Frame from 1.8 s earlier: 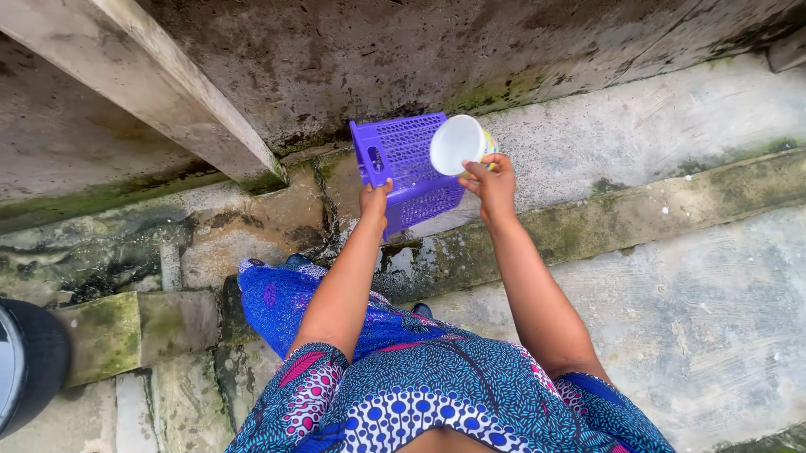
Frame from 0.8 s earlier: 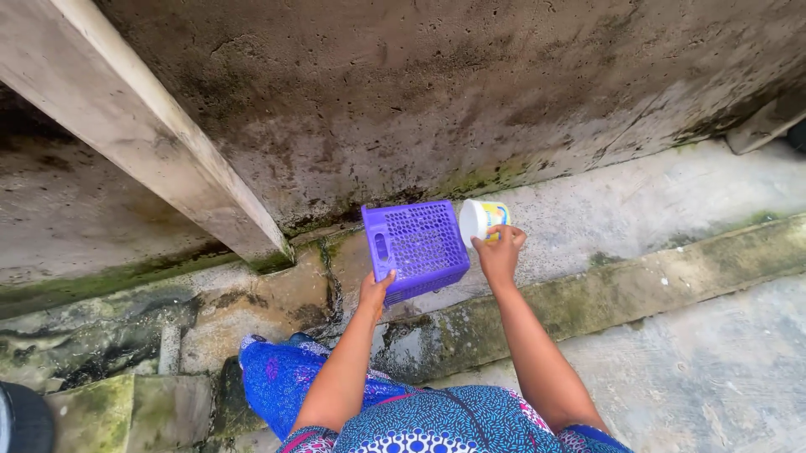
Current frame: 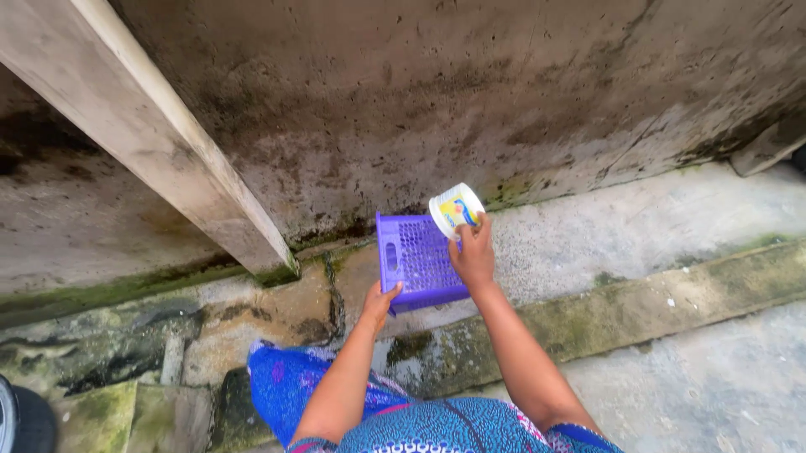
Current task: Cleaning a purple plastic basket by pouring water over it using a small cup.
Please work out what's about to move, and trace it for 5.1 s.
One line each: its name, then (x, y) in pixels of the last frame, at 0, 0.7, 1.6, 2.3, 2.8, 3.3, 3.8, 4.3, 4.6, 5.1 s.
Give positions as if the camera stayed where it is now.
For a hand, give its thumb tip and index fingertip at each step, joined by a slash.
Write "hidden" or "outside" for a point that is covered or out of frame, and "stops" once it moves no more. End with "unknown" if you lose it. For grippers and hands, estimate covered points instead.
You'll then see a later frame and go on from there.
purple plastic basket: (422, 260) (352, 241) (194, 418) (181, 425) (157, 452) outside outside outside outside outside
small white cup with yellow label: (457, 211) (461, 249) (127, 393) outside outside outside outside (22, 437) (13, 427) (48, 417)
left hand: (405, 280)/(403, 274) (337, 283)/(335, 276) (190, 451)/(190, 444) outside outside outside outside outside outside outside
right hand: (451, 240)/(458, 228) (463, 254)/(475, 257) (149, 387)/(161, 379) (241, 414)/(245, 410) outside (180, 422)/(179, 432) (59, 447)/(62, 431) (80, 398)/(76, 391) (76, 397)/(78, 395) (100, 399)/(98, 393)

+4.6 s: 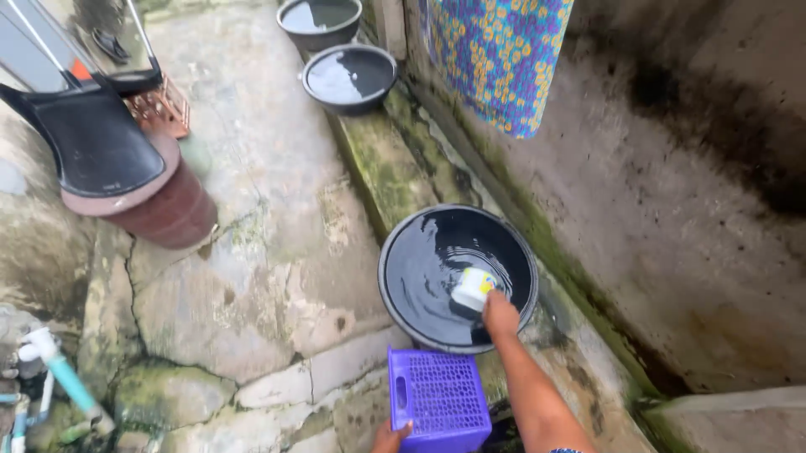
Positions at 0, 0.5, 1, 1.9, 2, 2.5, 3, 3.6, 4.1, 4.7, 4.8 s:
purple plastic basket: (438, 398) (452, 381) (450, 410) (581, 451) outside outside outside outside outside outside outside
small white cup with yellow label: (474, 289) (480, 303) (474, 312) outside outside outside outside outside outside outside outside
left hand: (421, 409)/(418, 401) (432, 391)/(428, 381) (431, 410)/(431, 404) (568, 440)/(572, 434) outside outside outside outside outside outside outside
right hand: (488, 297)/(490, 296) (487, 311)/(489, 303) (488, 317)/(487, 312) outside outside outside outside outside outside outside outside

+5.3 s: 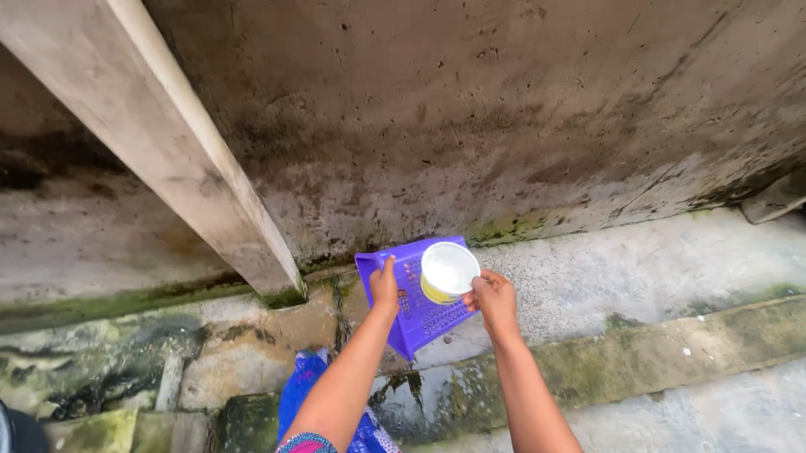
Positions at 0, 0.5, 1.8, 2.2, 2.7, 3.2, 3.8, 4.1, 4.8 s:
purple plastic basket: (418, 294) (429, 284) (423, 291) (432, 289) (438, 288) (443, 299) (436, 290) (431, 283) (412, 266)
small white cup with yellow label: (448, 272) (455, 260) (455, 260) (468, 261) (488, 247) (483, 253) (482, 243) (484, 254) (479, 261)
left hand: (390, 250)/(399, 259) (400, 237)/(407, 241) (408, 256)/(403, 254) (394, 258)/(401, 257) (384, 267)/(393, 267) (392, 269)/(402, 268) (382, 266)/(392, 266) (378, 262)/(390, 261) (411, 278)/(405, 270)
right hand: (474, 279)/(468, 274) (481, 271)/(474, 262) (479, 258)/(476, 253) (486, 260)/(490, 249) (509, 249)/(507, 244) (504, 250)/(504, 245) (503, 241)/(502, 239) (499, 253)/(505, 242) (497, 261)/(502, 250)

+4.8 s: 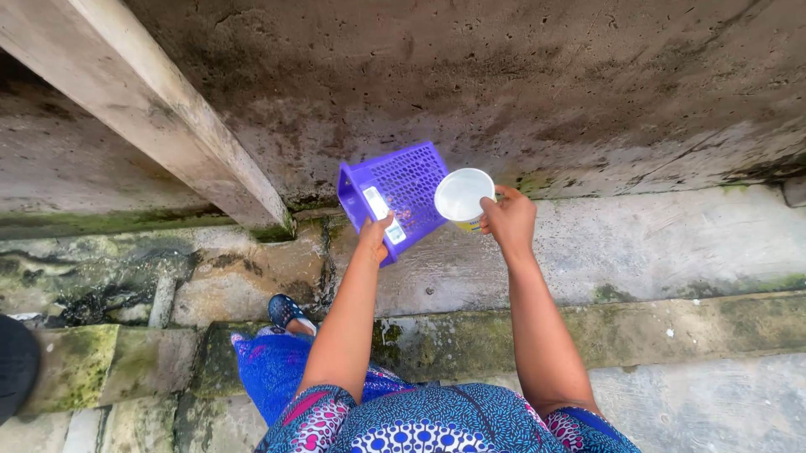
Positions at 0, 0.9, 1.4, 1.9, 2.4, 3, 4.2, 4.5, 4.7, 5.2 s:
purple plastic basket: (397, 199) (421, 228) (426, 227) (420, 220) (416, 217) (422, 217) (422, 223) (437, 228) (437, 231) (441, 212)
small white cup with yellow label: (465, 198) (464, 188) (467, 182) (470, 175) (489, 172) (498, 170) (497, 223) (482, 204) (469, 202) (489, 184)
left hand: (394, 210)/(389, 203) (392, 209)/(398, 211) (403, 211)/(404, 215) (399, 211)/(397, 212) (390, 212)/(389, 214) (390, 209)/(393, 209) (405, 239)/(403, 224) (416, 211)/(416, 209) (423, 209)/(418, 203) (424, 205)/(416, 198)
right hand: (484, 199)/(491, 189) (476, 190)/(486, 179) (484, 181)/(491, 175) (492, 171)/(497, 167) (507, 174)/(518, 165) (516, 173)/(524, 166) (519, 234)/(527, 221) (495, 211)/(508, 198) (486, 205)/(499, 193) (503, 188)/(513, 185)

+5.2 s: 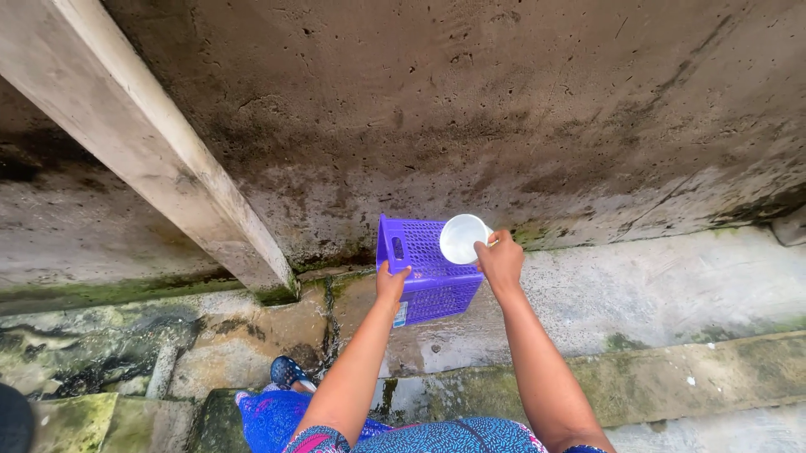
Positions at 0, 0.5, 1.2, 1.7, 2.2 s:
left hand: (412, 263)/(404, 257) (408, 272)/(400, 264) (396, 292)/(386, 278) stops

